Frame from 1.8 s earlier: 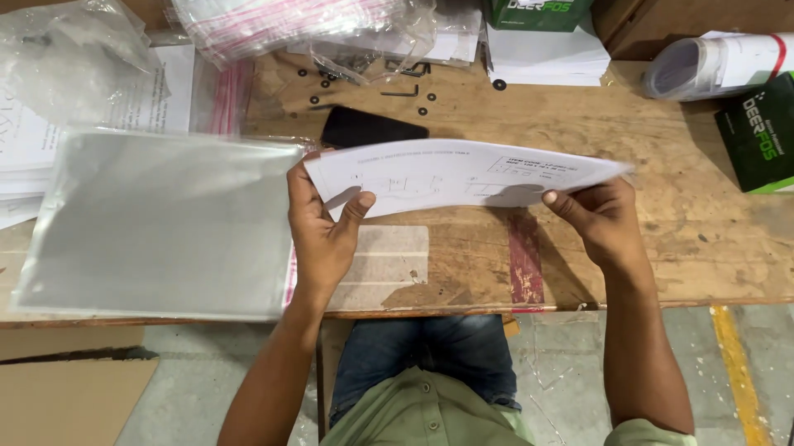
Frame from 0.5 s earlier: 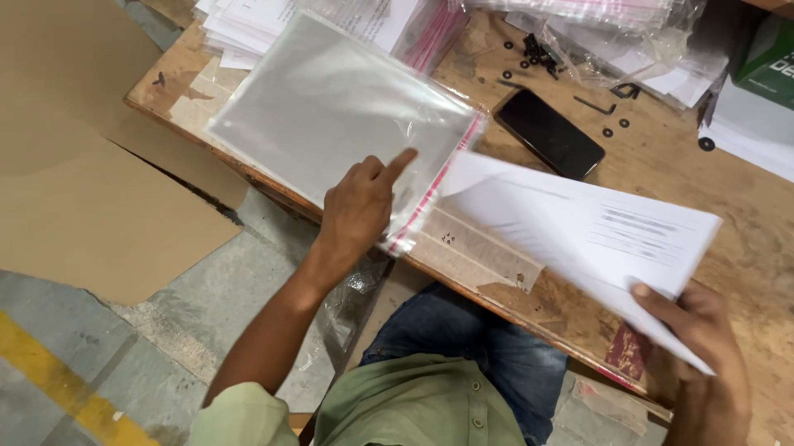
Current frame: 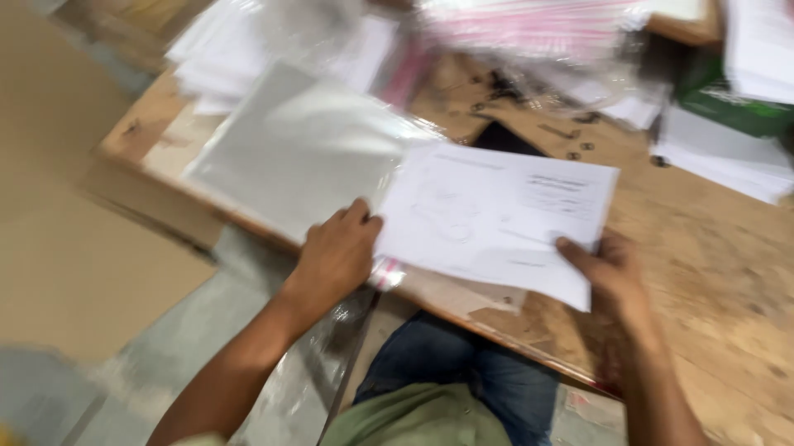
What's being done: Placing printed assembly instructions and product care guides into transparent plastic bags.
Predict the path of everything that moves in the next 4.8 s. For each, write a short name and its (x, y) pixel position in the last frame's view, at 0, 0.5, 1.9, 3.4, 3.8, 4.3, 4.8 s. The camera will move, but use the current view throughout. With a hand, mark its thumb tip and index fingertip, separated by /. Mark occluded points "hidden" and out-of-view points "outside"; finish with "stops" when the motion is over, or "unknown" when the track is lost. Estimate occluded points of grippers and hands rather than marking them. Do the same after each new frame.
printed assembly instruction sheet: (494, 221) (411, 210) (342, 163) (192, 236) (166, 241) (245, 252) (492, 140)
clear self-seal plastic bag: (304, 161) (304, 161) (362, 170) (203, 257) (180, 265) (254, 265) (449, 163)
black smartphone: (506, 140) (506, 140) (506, 140) (514, 146) (489, 140) (322, 146) (337, 171)
left hand: (366, 246)/(371, 228) (389, 256)/(401, 209) (391, 251)/(381, 209) (220, 265)/(156, 231) (206, 276)/(133, 252) (283, 341)/(235, 286) (483, 219)/(455, 157)
right hand: (559, 245)/(554, 232) (480, 243)/(469, 230) (410, 214)/(402, 213) (508, 180)/(528, 128) (485, 179)/(510, 135) (320, 173)/(339, 150) (704, 188)/(582, 191)

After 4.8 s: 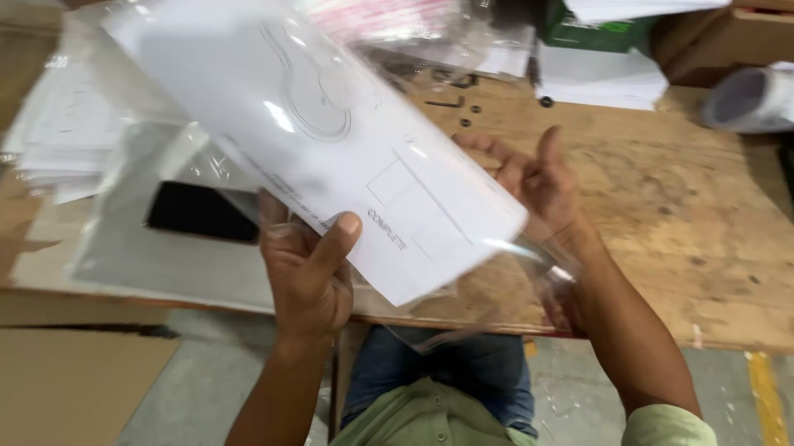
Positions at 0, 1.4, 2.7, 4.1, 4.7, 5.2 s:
printed assembly instruction sheet: (329, 142) (369, 204) stops
clear self-seal plastic bag: (337, 159) (380, 215) (384, 214) (371, 209) stops
left hand: (348, 229)/(303, 171) (333, 353)/(318, 325) (332, 348)/(327, 321) (340, 310)/(324, 305) (335, 308)/(322, 314) (339, 304)/(325, 308)
right hand: (556, 115)/(460, 150) (379, 360)/(357, 341) (746, 439)/(750, 420) (483, 269)/(481, 262) (475, 269)/(480, 264) (479, 259)/(480, 255)

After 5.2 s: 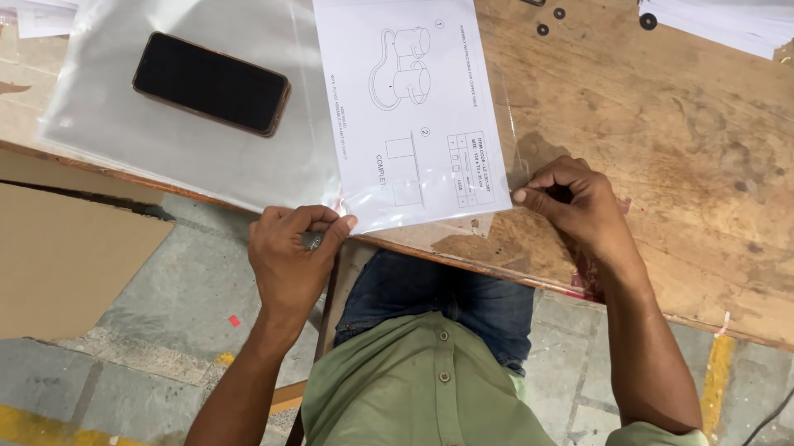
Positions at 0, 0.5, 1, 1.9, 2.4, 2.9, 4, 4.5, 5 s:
printed assembly instruction sheet: (411, 108) (413, 107) (410, 105) (407, 115) (427, 121) outside (770, 223) stops
clear self-seal plastic bag: (411, 110) (414, 109) (411, 108) (413, 120) (436, 127) outside (762, 220) stops
instruction sheet in clear bag: hidden hidden hidden hidden hidden hidden hidden outside (507, 142)
left hand: (353, 221)/(336, 222) (351, 215)/(334, 223) (338, 214)/(328, 205) (433, 284)/(398, 201) (386, 243)/(406, 215) (472, 262)/(515, 246) (420, 281)/(438, 255) (400, 276)/(413, 250) (444, 236)/(399, 165)
right hand: (521, 196)/(523, 192) (514, 198)/(528, 199) (524, 189)/(546, 167) (421, 241)/(438, 179) (492, 229)/(488, 180) outside unknown

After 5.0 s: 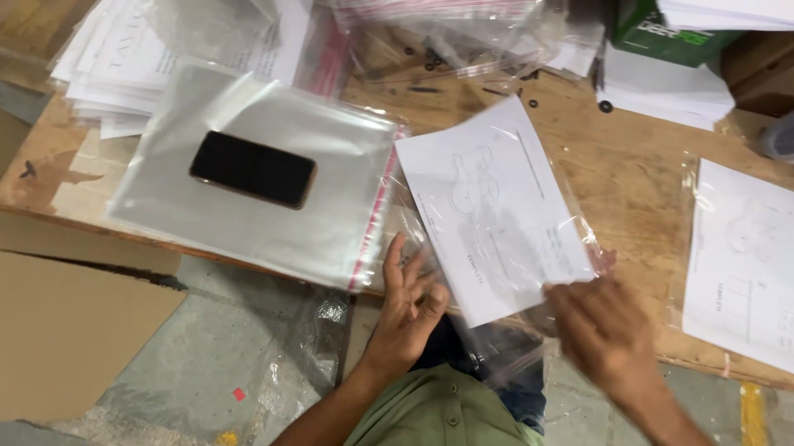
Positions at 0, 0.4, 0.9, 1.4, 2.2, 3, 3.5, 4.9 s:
instruction sheet in clear bag: (494, 213) (522, 209) (504, 190) (499, 195) (508, 197) (503, 199) (504, 196) (531, 200)
left hand: (445, 292)/(404, 234) (471, 278)/(444, 227) (435, 311)/(423, 272) (425, 312)/(414, 274) (438, 307)/(419, 261) (433, 310)/(411, 265) (429, 310)/(407, 259) (454, 281)/(452, 268)
right hand: (558, 309)/(551, 289) (547, 294)/(545, 273) (488, 333)/(482, 316) (444, 346)/(439, 319) (481, 352)/(478, 324) (450, 342)/(444, 319) (595, 348)/(590, 330) (594, 311)/(596, 304)

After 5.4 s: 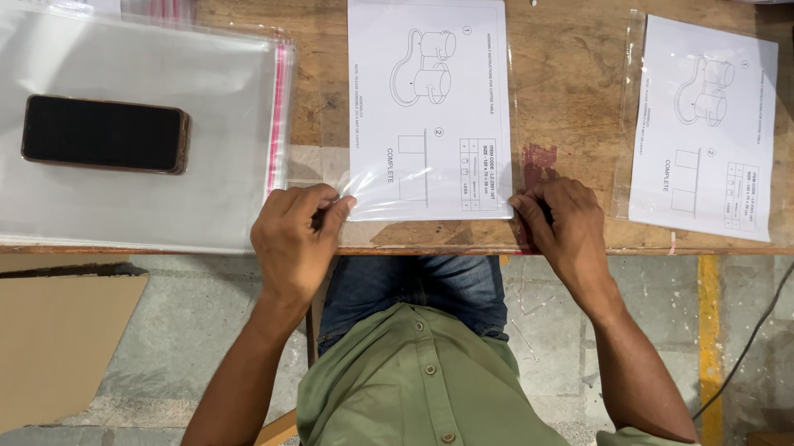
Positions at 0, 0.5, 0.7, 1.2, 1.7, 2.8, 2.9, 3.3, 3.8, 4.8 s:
instruction sheet in clear bag: (429, 107) (427, 107) (432, 104) (441, 119) (404, 130) (444, 104) (512, 104) outside (751, 132) (666, 135)
left hand: (351, 202)/(334, 196) (345, 203)/(323, 183) (335, 205)/(332, 175) (448, 254)/(419, 173) (414, 270)/(371, 184) (388, 202)/(383, 155) (407, 175)/(418, 151) (455, 192)/(476, 174) outside (359, 207)/(351, 168)
right hand: (517, 201)/(530, 203) (516, 195)/(541, 193) (528, 187)/(559, 176) (449, 230)/(462, 180) (453, 250)/(482, 176) (464, 192)/(469, 163) (480, 183)/(497, 147) (782, 174)/(755, 174) (654, 222)/(697, 167) (643, 201)/(692, 159)

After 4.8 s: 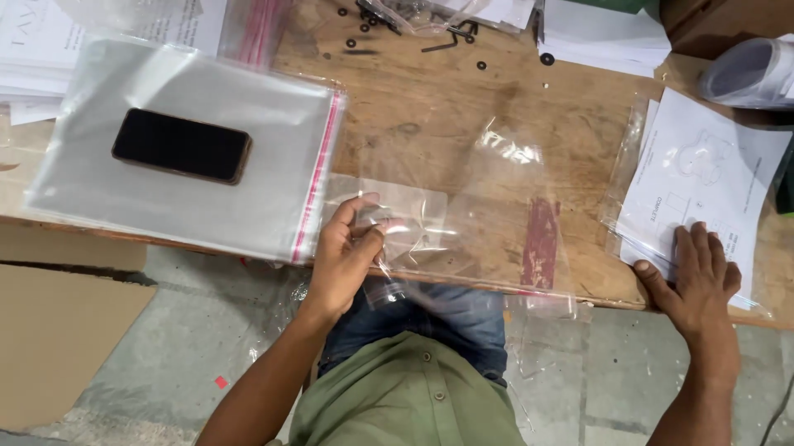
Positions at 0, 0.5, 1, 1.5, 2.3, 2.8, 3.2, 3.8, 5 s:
black smartphone: (181, 145) (181, 145) (181, 145) (181, 145) (181, 145) (187, 137) outside (220, 150) (184, 145)
empty clear plastic bag: (469, 217) (431, 192) (300, 181) (416, 258) (470, 206) (380, 177) (230, 156) (134, 136) (134, 136)
left hand: (385, 235)/(383, 201) (378, 240)/(374, 202) (261, 269)/(235, 223) (298, 270)/(268, 252) (249, 203)/(229, 169) (191, 186)/(186, 118) (32, 124)/outside (225, 192)/(226, 118) (220, 186)/(217, 111)
right hand: (641, 265)/(684, 233) (640, 262)/(684, 230) (610, 271)/(678, 227) (514, 262)/(533, 212) (597, 256)/(603, 221) (505, 157)/(495, 110) (381, 136)/(373, 111) outside unknown

